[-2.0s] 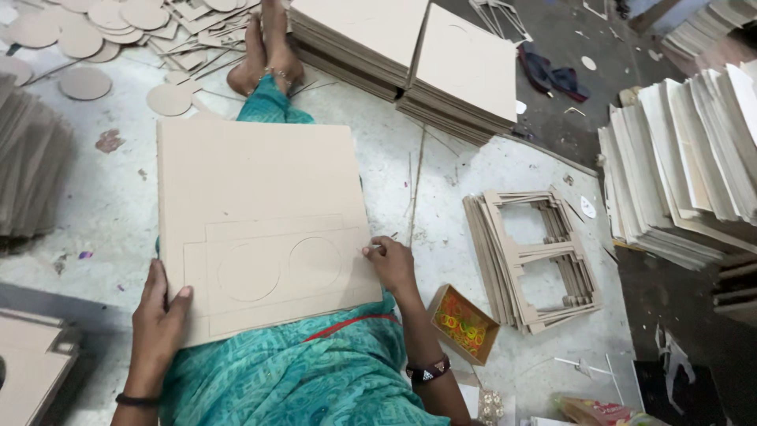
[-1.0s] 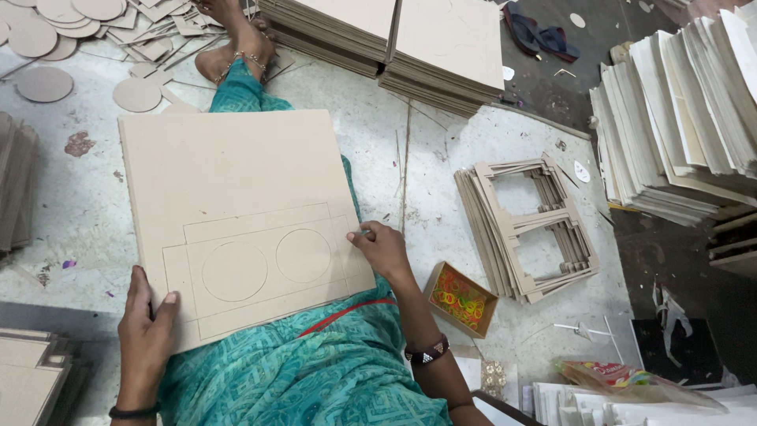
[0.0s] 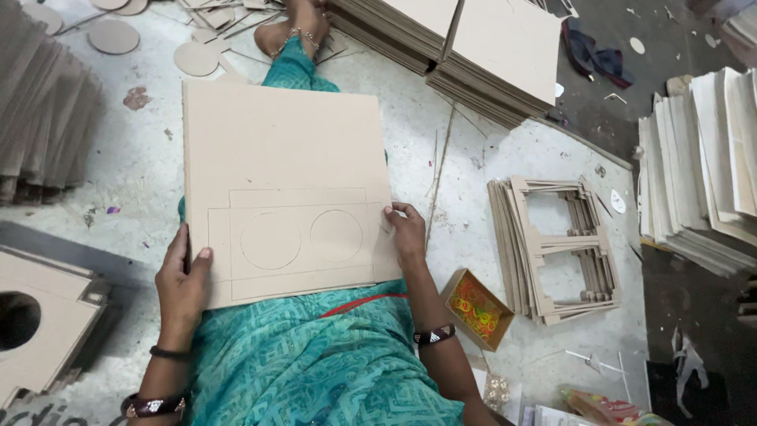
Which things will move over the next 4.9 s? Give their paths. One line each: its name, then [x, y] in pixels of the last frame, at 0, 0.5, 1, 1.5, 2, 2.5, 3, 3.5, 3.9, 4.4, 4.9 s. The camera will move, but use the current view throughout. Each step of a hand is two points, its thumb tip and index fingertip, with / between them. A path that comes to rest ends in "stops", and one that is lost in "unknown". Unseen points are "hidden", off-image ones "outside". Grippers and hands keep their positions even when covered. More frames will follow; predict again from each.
bundle of cardboard sheets with one die-cut outline: [291, 192] [297, 192] [290, 189] [273, 179] outside outside outside stops
bundle of cardboard sheets with two die-cut outlines: [506, 47] [506, 47] [506, 47] [506, 47] [506, 47] [506, 47] [506, 47] [506, 47] [464, 17] [458, 5] [468, 7]
left hand: [206, 251]/[183, 225] [211, 250]/[192, 227] [207, 245]/[189, 226] [195, 222]/[186, 214] outside outside outside [313, 5]/outside outside outside outside
right hand: [388, 211]/[387, 208] [391, 208]/[398, 203] [377, 207]/[381, 197] [367, 194]/[370, 195] [432, 12]/[431, 18] outside [514, 35]/[530, 36] [495, 34]/[510, 40] [487, 40]/[487, 47] [460, 28]/[450, 39] [469, 17]/[468, 25]

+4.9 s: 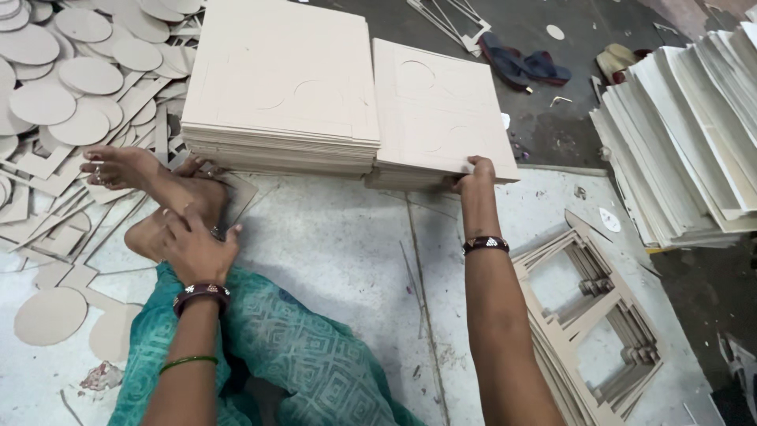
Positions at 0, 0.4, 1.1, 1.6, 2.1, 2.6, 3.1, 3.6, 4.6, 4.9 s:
bundle of cardboard sheets with two die-cut outlines: [440, 106] [451, 104] [457, 172] [459, 195] [452, 331] outside outside outside outside outside
left hand: [237, 226]/[187, 204] [247, 230]/[199, 205] [257, 219]/[216, 198] [293, 239]/[275, 225] [404, 330]/[400, 312] outside outside outside outside outside
right hand: [470, 153]/[468, 159] [485, 137]/[479, 144] [484, 222]/[479, 220] [475, 247]/[476, 243] [493, 338]/[491, 317] outside outside unknown

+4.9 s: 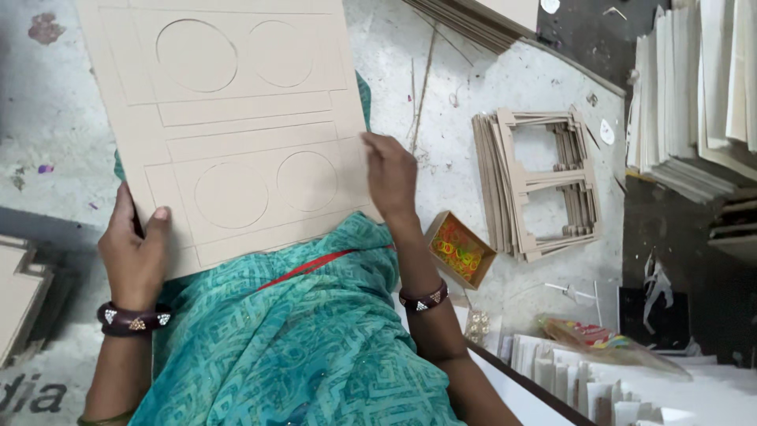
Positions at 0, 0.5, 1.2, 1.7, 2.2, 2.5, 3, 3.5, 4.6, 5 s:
bundle of cardboard sheets with two die-cut outlines: [239, 123] [244, 123] [246, 52] [242, 71] [235, 136] [235, 166] [201, 213] [271, 163] [275, 155] [276, 154]
left hand: [163, 210]/[135, 177] [174, 211]/[131, 181] [107, 128]/[96, 97] [71, 79]/[37, 13] [73, 141]/[75, 123] [110, 149]/[107, 108] [128, 207]/[121, 176] [125, 98]/outside [441, 118]/[404, 121] [422, 92]/[407, 96]
right hand: [369, 147]/[361, 131] [377, 141]/[386, 129] [423, 124]/[417, 114] [461, 110]/[455, 51] [464, 116]/[449, 116] [480, 87]/[453, 67] [475, 51]/[446, 71] [513, 58]/[477, 66] [473, 55]/[450, 83] [461, 22]/[442, 55]

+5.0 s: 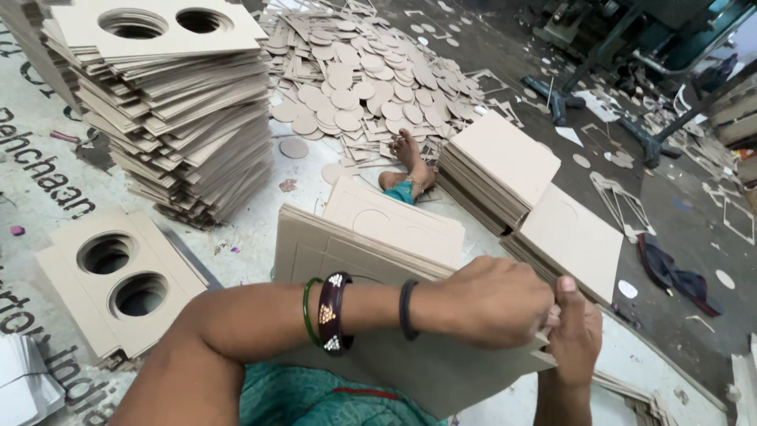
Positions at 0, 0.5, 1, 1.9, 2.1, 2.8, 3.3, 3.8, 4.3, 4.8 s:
bundle of cardboard sheets with two die-cut outlines: [390, 325] [386, 317] [388, 312] [372, 325] [376, 324] [387, 304] [367, 291] [356, 294] [368, 294] [370, 273]
bunch of notched cardboard panels with two circles: hidden hidden hidden [431, 274] [433, 276] [453, 266] [392, 288] [394, 278] [621, 322] [400, 305]
bunch of round cardboard discs: hidden hidden hidden hidden hidden hidden hidden hidden [601, 325] [403, 300]
left hand: [533, 325]/[518, 324] [515, 283]/[508, 277] [448, 208]/[434, 200] [365, 181]/[357, 189] [377, 174]/[366, 183] [388, 168]/[383, 178] [332, 204]/[333, 206] [316, 238]/[319, 231] [310, 248]/[313, 236] [381, 283]/[388, 267]
right hand: [567, 288]/[547, 306] [516, 301]/[539, 288] [494, 306]/[515, 304] [385, 244]/[422, 251] [389, 249]/[424, 259] [403, 246]/[441, 242] [387, 316]/[380, 294] [417, 323]/[420, 300] [615, 365]/[628, 354] [425, 331]/[433, 312]

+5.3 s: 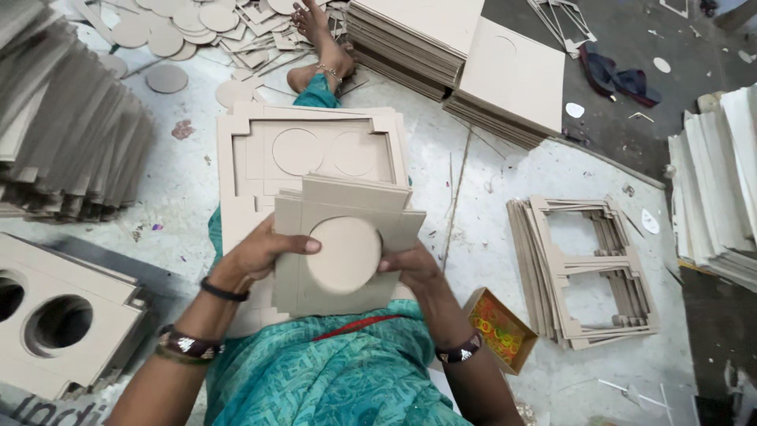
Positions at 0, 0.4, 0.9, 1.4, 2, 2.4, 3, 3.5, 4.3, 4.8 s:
bunch of notched cardboard panels with two circles: [343, 251] [321, 237] [327, 231] [319, 235] [301, 239] [306, 248] [333, 242] [329, 234] [361, 229] [351, 225]
bunch of round cardboard discs: [345, 254] [325, 224] hidden hidden hidden hidden hidden hidden hidden hidden
bunch of round cardboard discs: hidden hidden hidden hidden [316, 284] [315, 298] [325, 288] [319, 281] [352, 273] [348, 263]
left hand: [315, 247]/[328, 218] [303, 221]/[311, 207] [309, 244]/[316, 232] [305, 274]/[306, 254] [283, 284]/[284, 256] [281, 290]/[288, 263] [300, 245]/[303, 235] [287, 229]/[297, 231] [328, 218]/[329, 228] [324, 240]/[326, 225]
right hand: [381, 266]/[371, 228] [357, 237]/[363, 217] [630, 317]/[686, 306] [353, 252]/[359, 228] [342, 284]/[333, 250] [349, 296]/[335, 268] [361, 296]/[344, 271] [358, 295]/[340, 269] [389, 280]/[370, 258] [379, 256]/[376, 242]

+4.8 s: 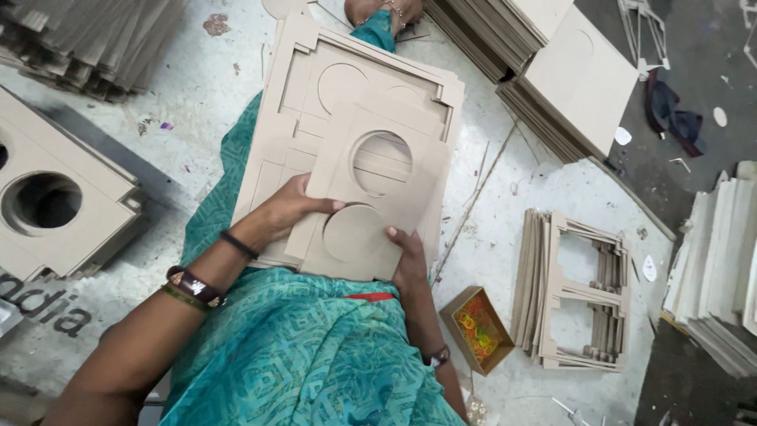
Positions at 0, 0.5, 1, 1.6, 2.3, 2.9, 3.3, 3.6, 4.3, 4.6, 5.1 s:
bundle of cardboard sheets with two die-cut outlines: [345, 151] [345, 151] [345, 151] [345, 151] [345, 151] [345, 151] [345, 151] [345, 151] [332, 137] [333, 141] [332, 160]
bunch of notched cardboard panels with two circles: [370, 195] [363, 194] [365, 192] [367, 183] [355, 162] [286, 87] outside [19, 136] [26, 147] [30, 155] [30, 155]
bunch of round cardboard discs: [356, 234] [354, 231] [415, 266] hidden hidden hidden hidden hidden hidden hidden hidden
left hand: [341, 206]/[345, 188] [338, 200]/[347, 187] [344, 186]/[346, 175] [346, 185]/[346, 178] [339, 153]/[340, 142] [253, 105]/[251, 86] outside outside/[0, 166] unknown
right hand: [389, 235]/[388, 218] [345, 258]/[337, 202] [409, 283]/[407, 277] [385, 240]/[367, 228] [367, 175]/[353, 153] [467, 101]/[482, 62] [440, 161]/[444, 140] [429, 177]/[431, 160] [400, 178]/[406, 160] [341, 156]/[354, 140] [349, 166]/[370, 160]

